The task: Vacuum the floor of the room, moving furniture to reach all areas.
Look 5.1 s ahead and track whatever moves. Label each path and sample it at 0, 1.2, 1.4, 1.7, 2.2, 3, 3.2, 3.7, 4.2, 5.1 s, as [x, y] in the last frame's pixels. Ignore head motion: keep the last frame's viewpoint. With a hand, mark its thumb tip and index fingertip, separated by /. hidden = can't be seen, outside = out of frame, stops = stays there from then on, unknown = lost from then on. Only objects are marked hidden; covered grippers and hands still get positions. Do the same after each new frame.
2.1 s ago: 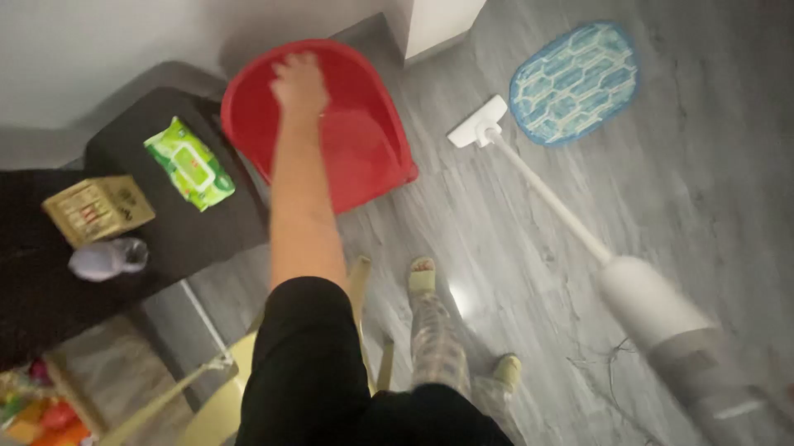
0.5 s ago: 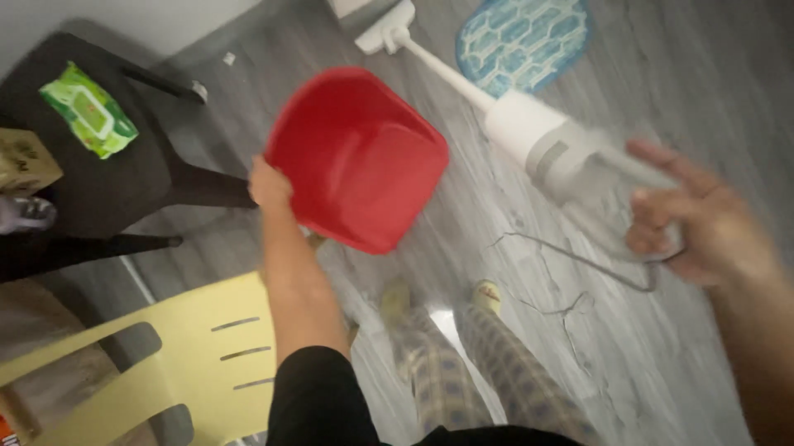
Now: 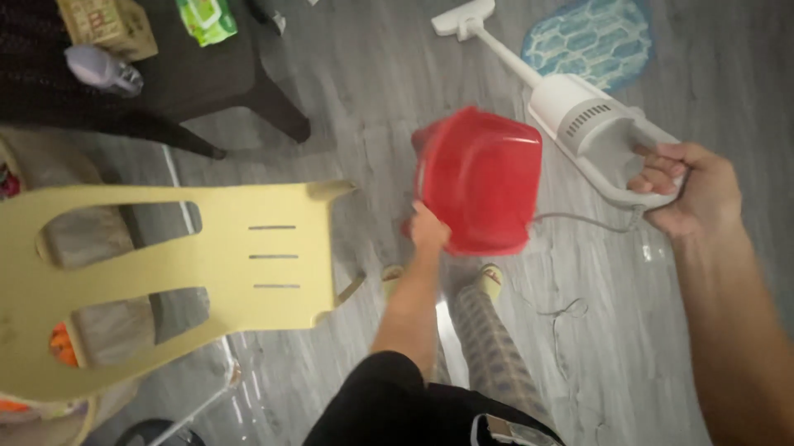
white stick vacuum cleaner: [564, 104] [390, 193] [399, 220] [434, 296] [414, 225] [363, 106] [378, 142] [348, 136] [330, 113] [405, 179]
small red plastic chair: [478, 182] [500, 195] stops
left hand: [440, 222]/[418, 206] [391, 248]/[381, 233] [412, 260]/[396, 239] [465, 291]/[432, 253] [456, 234]/[446, 221] [406, 134]/[394, 122] [435, 171]/[415, 163] [407, 171]/[383, 145] [365, 141]/[347, 126] [452, 220]/[441, 192]
right hand: [668, 149]/[659, 156] [422, 253]/[422, 206] [425, 279]/[429, 272] [461, 386]/[474, 344] [431, 299]/[466, 259] [379, 162]/[413, 132] [403, 202]/[437, 170] [383, 213]/[389, 170] [340, 181]/[361, 138] [419, 265]/[453, 229]

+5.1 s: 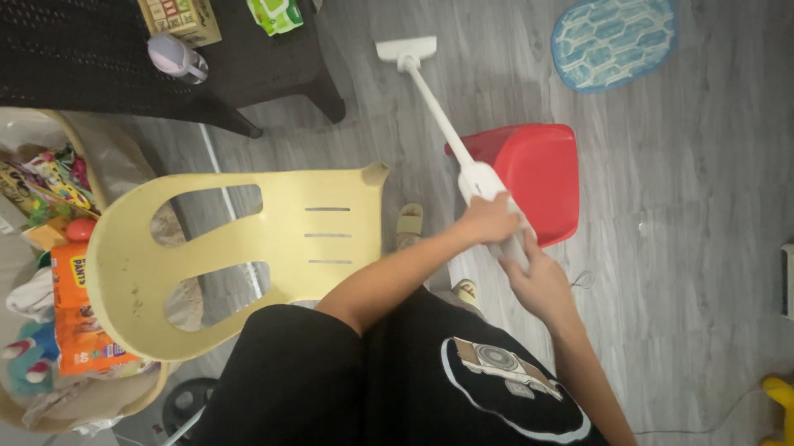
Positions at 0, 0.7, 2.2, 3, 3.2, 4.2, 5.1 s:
white stick vacuum cleaner: [479, 181] [485, 127] [463, 86] [475, 155] [470, 126] [543, 149] [510, 195]
left hand: [517, 217]/[502, 190] [520, 168]/[504, 142] [497, 129]/[477, 101] [503, 198]/[484, 165] [492, 161]/[471, 133] [565, 182]/[553, 158] [535, 228]/[524, 218]
right hand: [502, 260]/[527, 228] [500, 191]/[522, 163] [484, 154]/[500, 141] [486, 226]/[508, 197] [475, 192]/[497, 161] [550, 213]/[573, 198] [559, 290]/[557, 272]

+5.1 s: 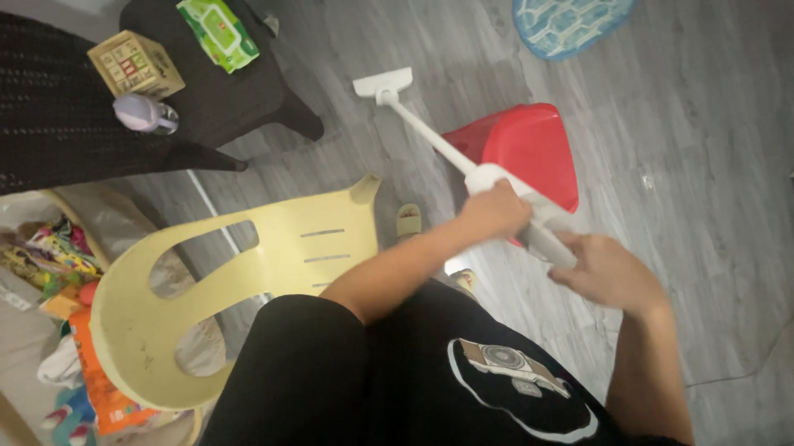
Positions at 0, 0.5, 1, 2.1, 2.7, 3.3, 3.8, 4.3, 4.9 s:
white stick vacuum cleaner: [489, 181] [429, 109] [484, 232] [456, 190] [510, 258] [576, 220] [657, 149] [653, 143] [578, 125]
small red plastic chair: [524, 161] [524, 161] [524, 161] [524, 161] [524, 161] [508, 172] [506, 165] [441, 101] [449, 104]
left hand: [523, 209]/[510, 200] [456, 131]/[439, 113] [525, 230]/[522, 211] [491, 213]/[475, 190] [510, 247]/[483, 234] [501, 219]/[494, 211] [475, 189]/[467, 189] [404, 96]/[393, 86] [433, 83]/[416, 65]
right hand: [552, 269]/[549, 250] [456, 187]/[458, 170] [537, 315]/[531, 294] [488, 246]/[486, 232] [552, 331]/[557, 314] [659, 274]/[650, 266] [703, 230]/[704, 223] [697, 218]/[694, 213] [594, 166]/[595, 166]

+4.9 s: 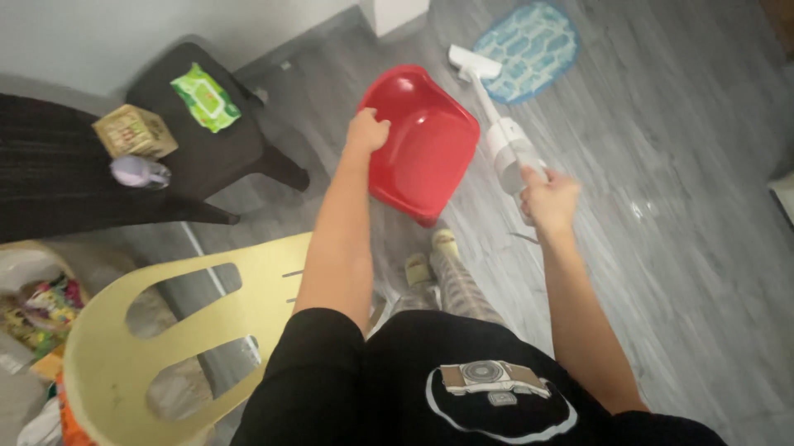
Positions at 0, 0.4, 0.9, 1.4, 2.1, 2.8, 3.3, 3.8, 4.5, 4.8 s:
white stick vacuum cleaner: [505, 136] [475, 143] [470, 167] [468, 158] [510, 174] [672, 285] outside outside [770, 270] [732, 209]
small red plastic chair: [417, 144] [396, 121] [378, 84] stops
yellow plastic chair: [223, 320] [223, 320] [223, 320] [255, 308] [289, 300] [408, 298] [530, 290] [629, 217] [540, 173] [544, 170]
left hand: [388, 121]/[373, 108] [389, 159]/[373, 146] [351, 170]/[332, 159] [136, 326]/[104, 327] [196, 375]/[148, 389] [370, 319]/[349, 314] [565, 258]/[561, 250] [647, 183]/[646, 169] [479, 148]/[454, 117] [476, 168]/[456, 147]
right hand: [524, 169]/[529, 171] [466, 173]/[472, 178] [463, 191]/[466, 193] [470, 186]/[473, 189] [519, 209]/[525, 217] [696, 310]/[693, 313] outside outside [786, 326]/[781, 332] [727, 255]/[723, 264]

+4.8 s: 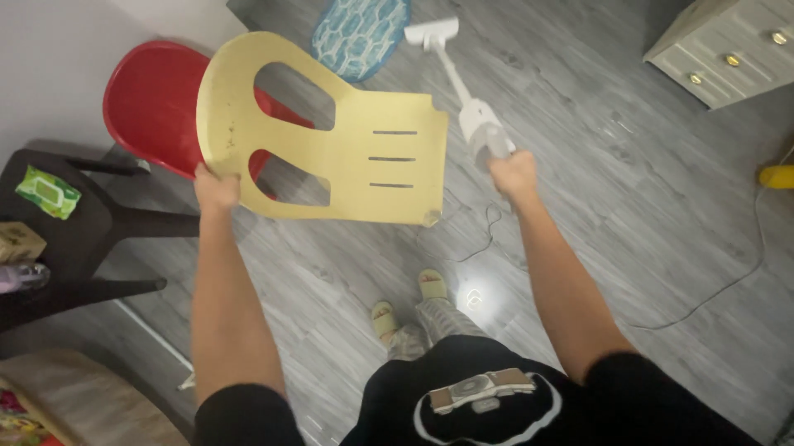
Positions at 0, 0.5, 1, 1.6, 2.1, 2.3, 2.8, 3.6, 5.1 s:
white stick vacuum cleaner: [478, 118] [512, 156] [484, 120] [481, 146] [485, 172] [482, 149] [470, 151] [443, 110] [441, 97]
left hand: [235, 173]/[210, 162] [242, 184]/[239, 175] [271, 191]/[232, 171] [276, 247]/[247, 232] [293, 239]/[269, 221] [300, 229]/[281, 205] [294, 206]/[290, 210] [312, 165]/[310, 166] [305, 164]/[306, 166]
right hand: [493, 163]/[499, 172] [529, 207]/[546, 215] [487, 163]/[494, 178] [484, 191]/[491, 199] [507, 224]/[511, 227] [504, 205]/[510, 210] [493, 207]/[499, 213] [465, 152]/[486, 136] [459, 131]/[480, 117]

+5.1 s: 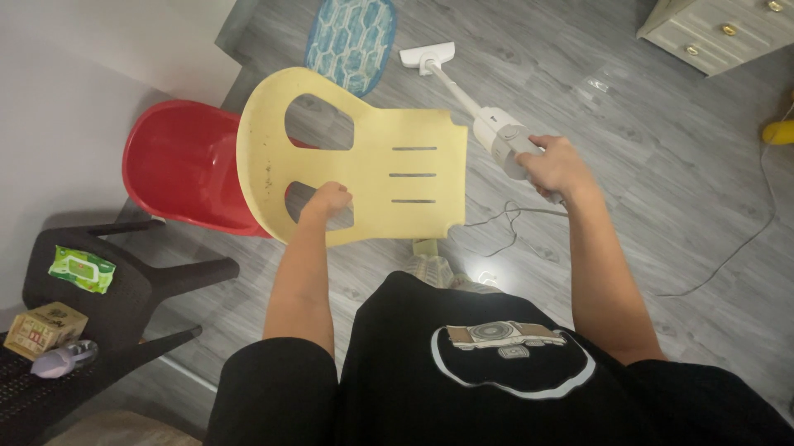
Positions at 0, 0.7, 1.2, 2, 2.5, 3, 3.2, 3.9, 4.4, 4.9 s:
white stick vacuum cleaner: [494, 126] [496, 130] [509, 134] [588, 229] [649, 368] outside outside outside outside outside
yellow plastic chair: [352, 165] [354, 164] [355, 165] [365, 183] [467, 339] stops
left hand: [348, 198]/[346, 198] [349, 200]/[346, 203] [358, 191]/[356, 191] [392, 215]/[391, 217] [470, 315]/[466, 310] [450, 388]/[445, 380] [426, 431]/[424, 422] outside outside outside
right hand: [520, 159]/[531, 139] [523, 164]/[533, 144] [537, 168]/[549, 146] [625, 271]/[632, 250] [712, 433]/[705, 391] outside outside outside outside outside

